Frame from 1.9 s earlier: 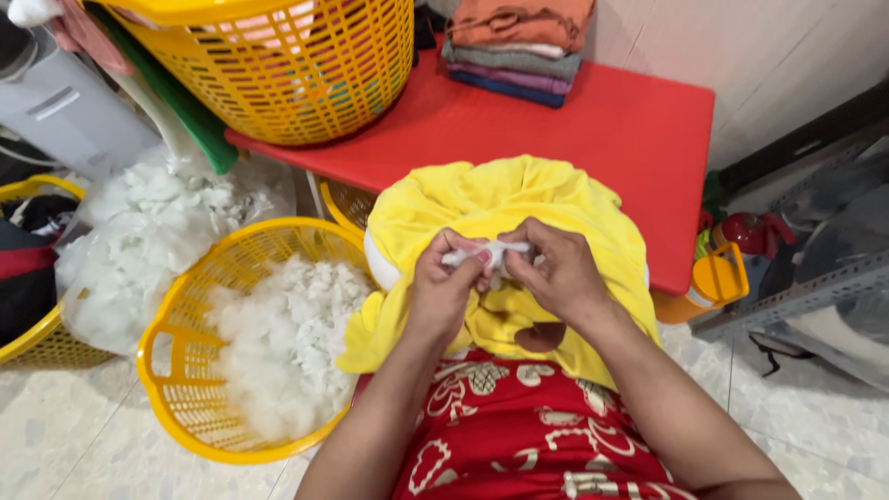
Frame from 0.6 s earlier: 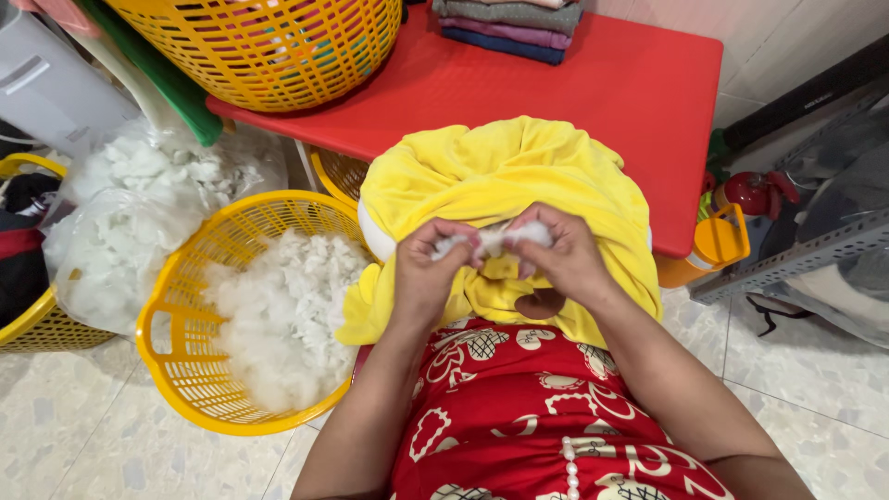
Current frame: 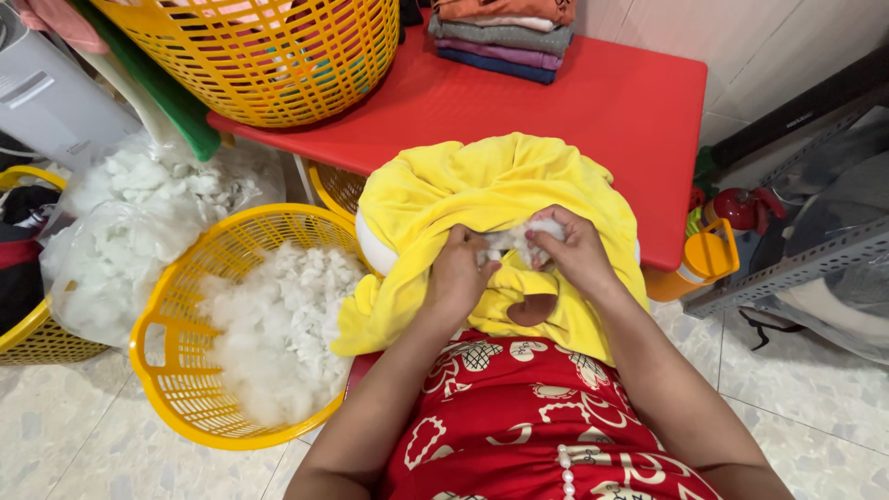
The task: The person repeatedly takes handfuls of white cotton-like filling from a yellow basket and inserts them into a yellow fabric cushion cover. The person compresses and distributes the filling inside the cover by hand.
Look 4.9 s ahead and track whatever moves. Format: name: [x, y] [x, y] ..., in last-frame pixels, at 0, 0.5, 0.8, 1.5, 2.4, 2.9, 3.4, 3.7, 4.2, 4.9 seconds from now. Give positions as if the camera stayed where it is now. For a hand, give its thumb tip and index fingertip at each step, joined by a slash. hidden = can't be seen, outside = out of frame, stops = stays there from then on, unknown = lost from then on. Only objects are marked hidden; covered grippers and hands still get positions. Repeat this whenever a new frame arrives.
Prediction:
white stuffing tuft: [517, 239] [503, 234] [495, 235] [552, 200] [529, 223] [495, 236] [486, 236] [492, 244] [329, 227] hidden
left hand: [497, 264]/[488, 246] [481, 235]/[481, 233] [476, 232]/[475, 230] [272, 247]/[267, 254] [495, 227]/[494, 195] [487, 227]/[487, 215] [501, 235]/[497, 213] [493, 235]/[493, 232] [320, 227]/[320, 225] [287, 335]/[272, 336]
right hand: [529, 235]/[528, 227] [506, 250]/[500, 222] [507, 242]/[510, 233] [537, 204]/[536, 202] [517, 231]/[513, 215] [511, 240]/[504, 227] [512, 254]/[492, 208] [512, 249]/[503, 230] [351, 216]/[343, 214] [301, 305]/[278, 275]

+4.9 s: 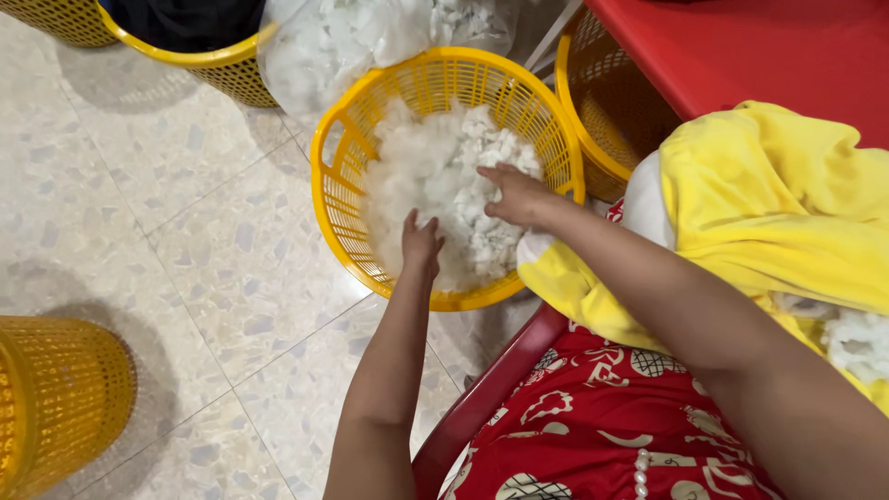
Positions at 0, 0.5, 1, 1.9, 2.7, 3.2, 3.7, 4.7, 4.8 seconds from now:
yellow plush cushion cover: [771, 250] [771, 250] [811, 279] [796, 285] [796, 285] [796, 285] [813, 300] [840, 290] [849, 296]
left hand: [436, 221]/[420, 211] [446, 208]/[440, 190] [852, 331]/[870, 309] [849, 332]/[872, 275] [457, 203]/[454, 201] [504, 167]/[498, 151] [787, 306]/[783, 280] [835, 304]/[818, 290] [836, 299]/[820, 286]
right hand: [484, 212]/[477, 166] [607, 234]/[590, 212] outside [867, 322]/[875, 300] [518, 213]/[519, 211] [544, 211]/[531, 178] [876, 326]/[867, 312] outside outside

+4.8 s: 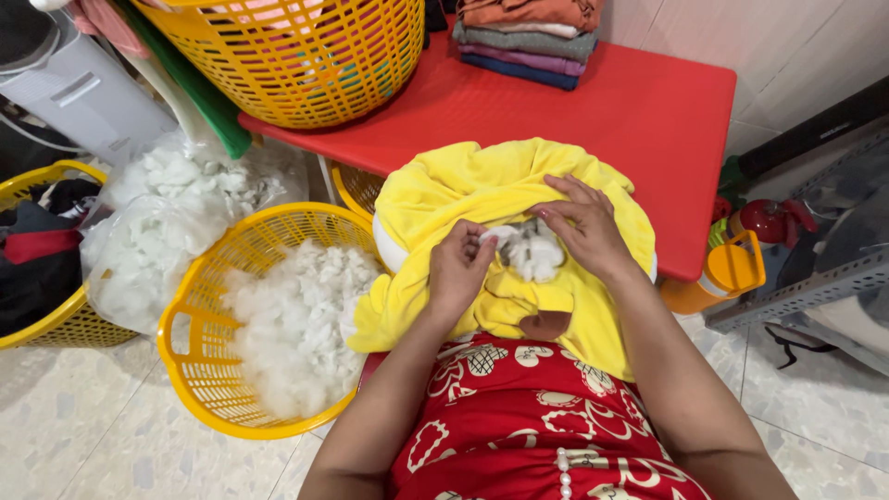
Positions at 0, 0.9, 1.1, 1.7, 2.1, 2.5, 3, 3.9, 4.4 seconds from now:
white stuffing tuft: [497, 235] [511, 240] [513, 239] [559, 201] [510, 231] [507, 236] [503, 234] [507, 238] [511, 236]
left hand: [495, 240]/[486, 237] [510, 251]/[505, 241] [509, 252]/[505, 243] [503, 253]/[499, 245] [501, 241]/[497, 225] [498, 236]/[501, 230] [493, 237]/[500, 226] [502, 247]/[497, 231] [506, 255]/[495, 221]
right hand: [541, 216]/[532, 209] [520, 251]/[524, 233] [521, 244]/[528, 232] [559, 207]/[567, 198] [521, 233]/[534, 220] [509, 248]/[517, 219] [513, 242]/[519, 221] [510, 252]/[512, 232] [518, 241]/[525, 232]

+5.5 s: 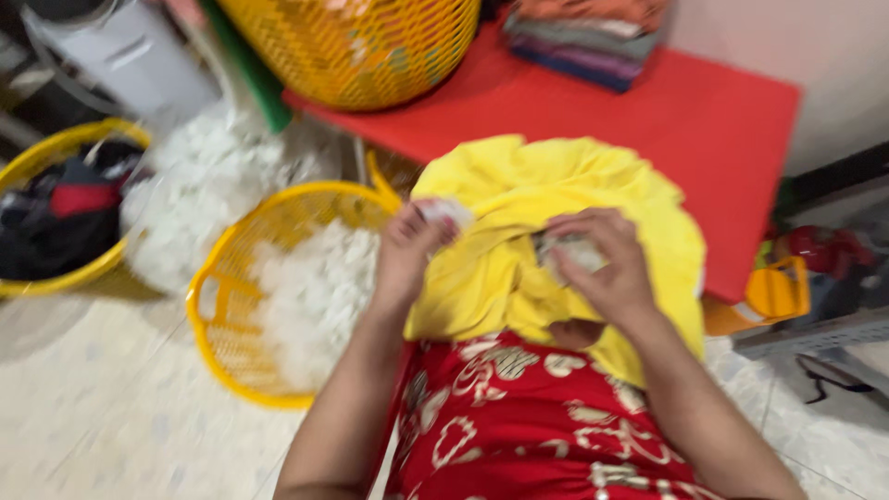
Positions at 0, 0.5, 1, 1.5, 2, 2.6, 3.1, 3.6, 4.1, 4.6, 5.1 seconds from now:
yellow plush cushion cover: [558, 236] [558, 236] [558, 236] [549, 231] [538, 231] stops
white stuffing tuft: hidden hidden hidden hidden [533, 239] [546, 241] [564, 231] [542, 237] [499, 230] [461, 232] [345, 230]
left hand: [441, 224]/[438, 208] [302, 287]/[285, 282] [505, 257]/[512, 243] [525, 252]/[516, 219] [526, 248]/[523, 238] [542, 254]/[543, 243] [540, 238]/[542, 216] [530, 230]/[536, 225] [504, 222]/[504, 219] [466, 222]/[463, 208] [276, 256]/[275, 245]
right hand: [554, 254]/[555, 235] [572, 230]/[576, 217] [576, 293]/[575, 271] [586, 282]/[586, 272] [588, 277]/[593, 251] [563, 253]/[570, 245] [584, 239]/[589, 231] [564, 251]/[559, 236] [620, 213]/[618, 205] [482, 242]/[471, 216] [350, 231]/[347, 225]

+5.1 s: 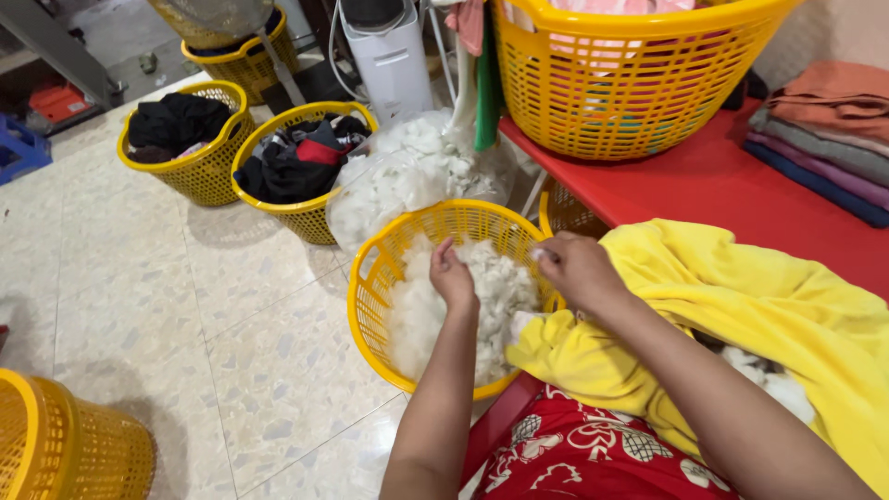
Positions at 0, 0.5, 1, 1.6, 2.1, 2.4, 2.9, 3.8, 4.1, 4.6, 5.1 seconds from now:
yellow plush cushion cover: [722, 333] [722, 333] [722, 333] [722, 333] [722, 333] [722, 333] [722, 333] [711, 331] [713, 330] [699, 327] [720, 334]
white stuffing tuft: hidden hidden hidden [758, 380] [738, 370] [727, 364] [709, 347] [697, 330] [693, 335] [682, 330] [721, 355]
left hand: [449, 249]/[451, 239] [428, 289]/[438, 298] [577, 265]/[581, 255] [747, 389]/[751, 355] [729, 373]/[726, 346] [719, 372]/[719, 357] [703, 348]/[699, 338] [691, 338]/[690, 299] [687, 343]/[685, 299] [675, 338]/[667, 299] [699, 352]/[703, 342]
right hand: [542, 257]/[538, 250] [503, 277]/[500, 244] [793, 343]/[775, 332] [778, 425]/[774, 404] [732, 405]/[761, 346] [737, 389]/[748, 352] [741, 400]/[746, 385] [735, 357]/[726, 324] [763, 357]/[764, 328] [705, 379]/[706, 363] [724, 370]/[736, 347]

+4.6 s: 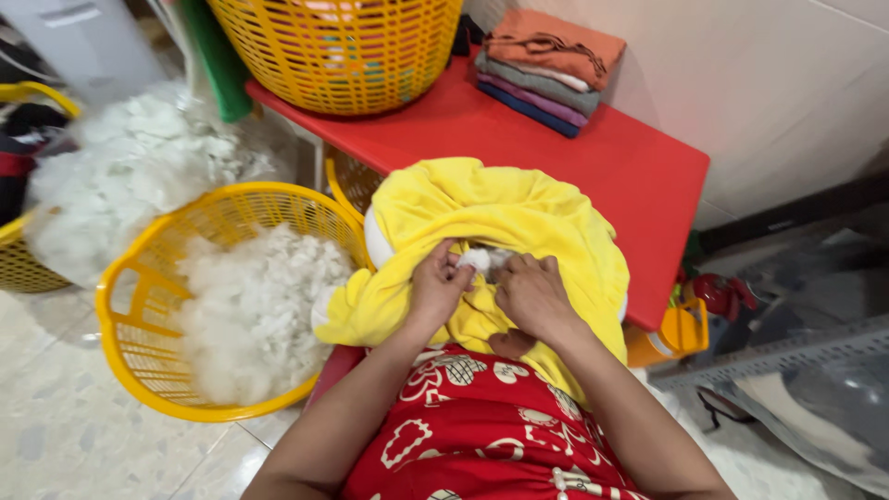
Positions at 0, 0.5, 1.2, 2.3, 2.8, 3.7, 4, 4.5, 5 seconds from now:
yellow plush cushion cover: [489, 253] [511, 254] stops
white stuffing tuft: [475, 260] [504, 270] [514, 264] [508, 267] [510, 266] [503, 270] [502, 276] [436, 247] [307, 305]
left hand: [472, 268]/[459, 237] [492, 274]/[493, 264] [507, 280]/[506, 280] [518, 283]/[520, 268] [514, 282]/[520, 273] [507, 285]/[512, 278] [508, 294]/[515, 286] [439, 254]/[440, 242] [297, 288]/[311, 295]
right hand: [499, 293]/[498, 281] [506, 281]/[509, 259] [522, 276]/[531, 271] [528, 275]/[534, 266] [526, 276]/[536, 270] [521, 274]/[528, 267] [528, 267]/[531, 262] [456, 251]/[461, 240] [305, 301]/[300, 286]

